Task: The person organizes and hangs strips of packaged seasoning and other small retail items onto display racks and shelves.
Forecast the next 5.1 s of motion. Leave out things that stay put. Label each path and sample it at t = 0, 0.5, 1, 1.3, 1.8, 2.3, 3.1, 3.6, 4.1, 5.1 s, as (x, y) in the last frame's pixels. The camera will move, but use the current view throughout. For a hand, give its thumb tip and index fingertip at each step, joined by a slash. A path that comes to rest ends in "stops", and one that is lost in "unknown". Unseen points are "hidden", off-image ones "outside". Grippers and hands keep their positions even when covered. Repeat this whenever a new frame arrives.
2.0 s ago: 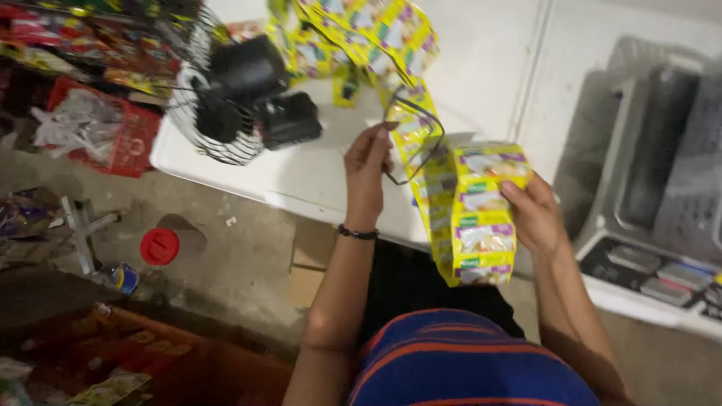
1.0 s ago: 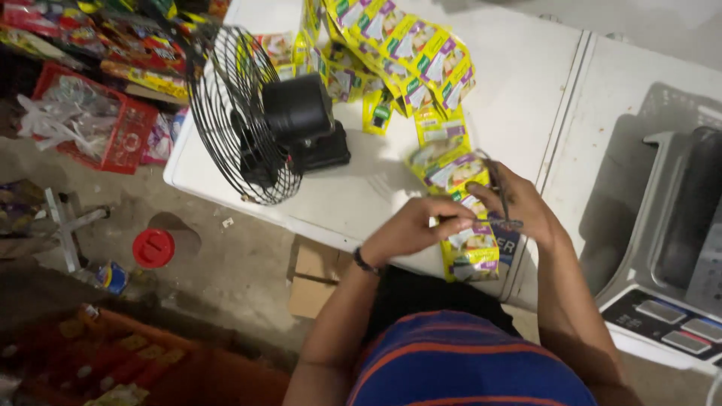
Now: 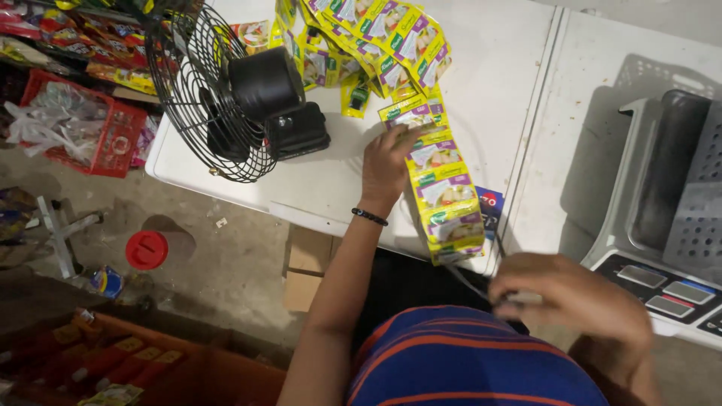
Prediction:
yellow Knorr seasoning sachet strip: (440, 186) (432, 204) (447, 217) (450, 296) outside outside outside outside outside outside
dark cord hanging loop: (479, 282) (457, 310) (516, 312) outside outside outside outside outside outside outside
left hand: (404, 153)/(418, 129) (405, 192)/(376, 170) (461, 259)/(465, 253) (461, 334)/(451, 308) outside outside outside (331, 395)/(354, 379) outside outside
right hand: (505, 311)/(492, 288) (491, 349)/(491, 334) (518, 311)/(502, 301) outside outside outside outside outside outside outside

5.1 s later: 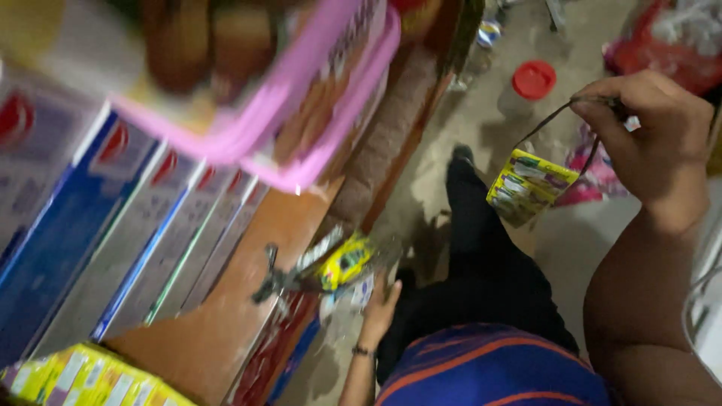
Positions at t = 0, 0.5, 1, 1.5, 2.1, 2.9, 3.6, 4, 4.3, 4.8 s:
yellow Knorr seasoning sachet strip: (528, 186) (539, 6) (607, 2) outside outside (471, 27) (474, 53) (478, 55) (439, 45) (439, 45)
dark cord hanging loop: (566, 130) outside outside outside outside outside outside outside outside hidden
left hand: (398, 285)/(383, 268) (492, 144)/(478, 138) outside outside outside (495, 30)/(480, 42) (523, 81)/(508, 95) (536, 96)/(519, 112) (548, 123)/(532, 140) (643, 140)/(620, 164)
right hand: (585, 107)/(594, 99) outside outside outside outside outside (521, 63)/(509, 68) (528, 80)/(516, 87) (528, 81)/(511, 82) (550, 148)/(539, 158)

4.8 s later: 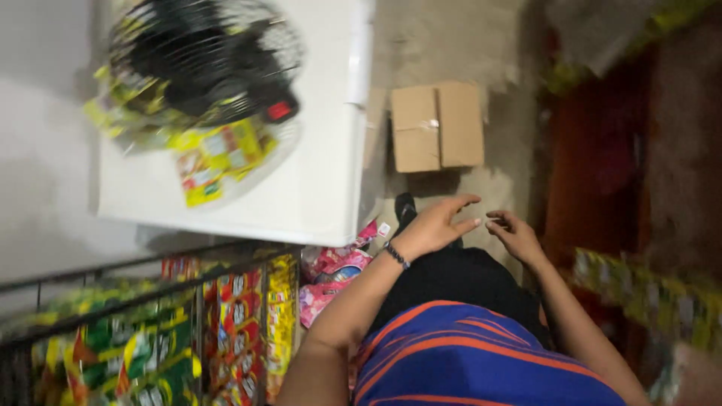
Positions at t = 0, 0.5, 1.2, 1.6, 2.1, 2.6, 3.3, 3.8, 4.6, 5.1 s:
black cordless fan: (209, 62) (209, 62) (239, 33) outside outside outside stops
yellow Knorr seasoning sachet strip: hidden hidden hidden hidden hidden hidden (203, 86) (308, 123) (485, 199) (581, 281)
left hand: (479, 225)/(478, 200) (315, 184)/(310, 175) (278, 115)/(256, 106) (277, 76)/(258, 68) (270, 18)/(253, 13) (178, 54)/(134, 44) (253, 135)/(239, 122) (307, 167)/(292, 157) (453, 231)/(462, 188) (575, 267)/(579, 267)
right hand: (489, 225)/(488, 216) (369, 186)/(366, 176) (298, 126)/(290, 117) (289, 84)/(285, 75) (284, 35)/(277, 25) (276, 33)/(274, 37) (273, 124)/(252, 110) (357, 161)/(361, 155) (494, 205)/(490, 191) (573, 295)/(593, 280)

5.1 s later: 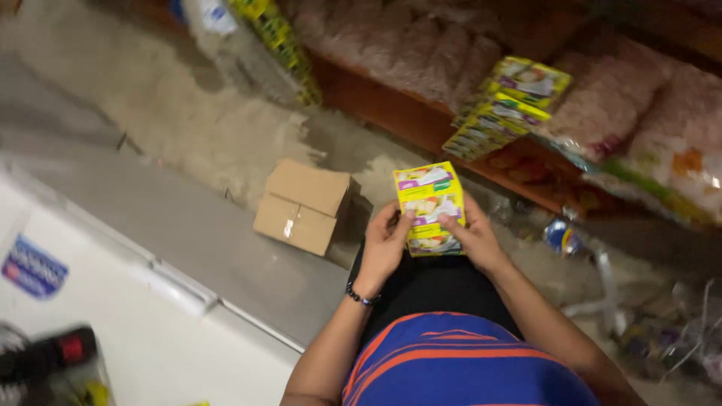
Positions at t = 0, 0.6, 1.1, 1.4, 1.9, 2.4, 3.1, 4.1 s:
yellow Knorr seasoning sachet strip: (494, 124) (494, 124) (518, 122) (529, 123) hidden hidden hidden hidden
yellow Knorr seasoning sachet strip: (431, 209) (509, 172) (515, 167) (523, 170) (528, 169) (535, 139) (524, 142) (516, 162)
left hand: (412, 214)/(417, 206) (474, 127)/(479, 117) (499, 114)/(489, 109) (517, 128)/(521, 101) (503, 140)/(503, 117) (495, 150)/(500, 107) (493, 146)/(501, 125) (493, 147)/(496, 117)
right hand: (441, 219)/(439, 194) (518, 180)/(526, 161) (537, 172)/(535, 157) (544, 176)/(542, 159) (544, 177)/(546, 162) (555, 128)/(579, 109) (551, 149)/(575, 148) (539, 141)/(532, 142)

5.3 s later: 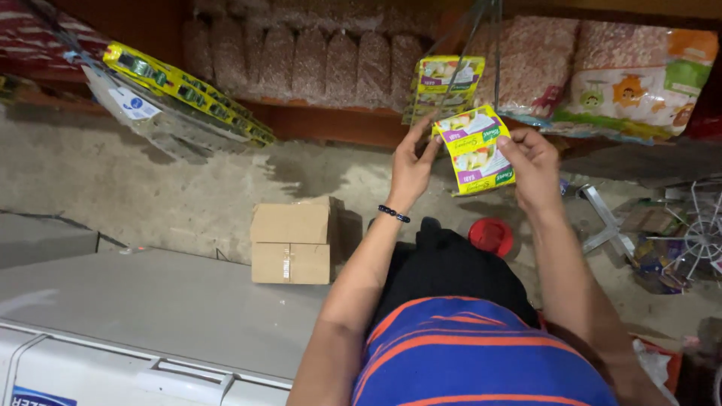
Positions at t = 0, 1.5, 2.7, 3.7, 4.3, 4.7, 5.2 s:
yellow Knorr seasoning sachet strip: (476, 150) (468, 137) (449, 117) (429, 115) stops
left hand: (439, 141)/(435, 114) (431, 137)/(432, 119) (433, 149)/(408, 132) outside/(291, 402) outside outside outside
right hand: (504, 142)/(504, 140) (475, 160)/(484, 149) (449, 149)/(459, 125) (331, 270)/(326, 261) outside outside outside

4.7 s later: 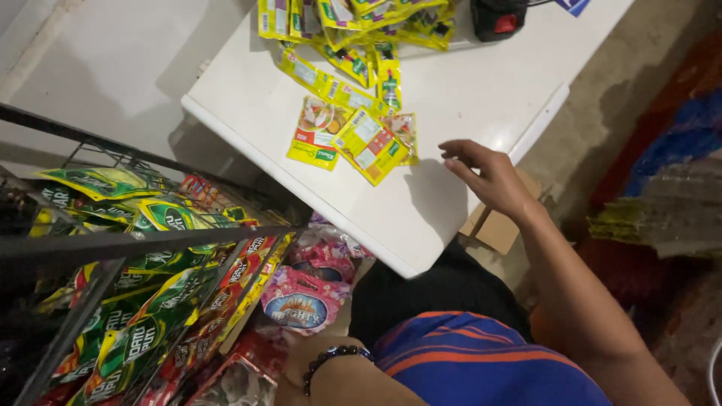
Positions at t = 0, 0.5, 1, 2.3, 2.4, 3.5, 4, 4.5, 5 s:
yellow Knorr seasoning sachet strip: (367, 11) (367, 11) outside (450, 115) (453, 130) (579, 361) outside outside outside
left hand: (405, 254)/(418, 242) (402, 216)/(417, 207) outside (467, 205)/(463, 180) (470, 216)/(465, 191) (582, 364)/(588, 348) outside outside outside
right hand: (448, 164)/(445, 147) (414, 102)/(412, 75) (396, 26)/outside (503, 180)/(499, 168) (503, 191)/(498, 181) (560, 403)/(577, 382) outside outside outside

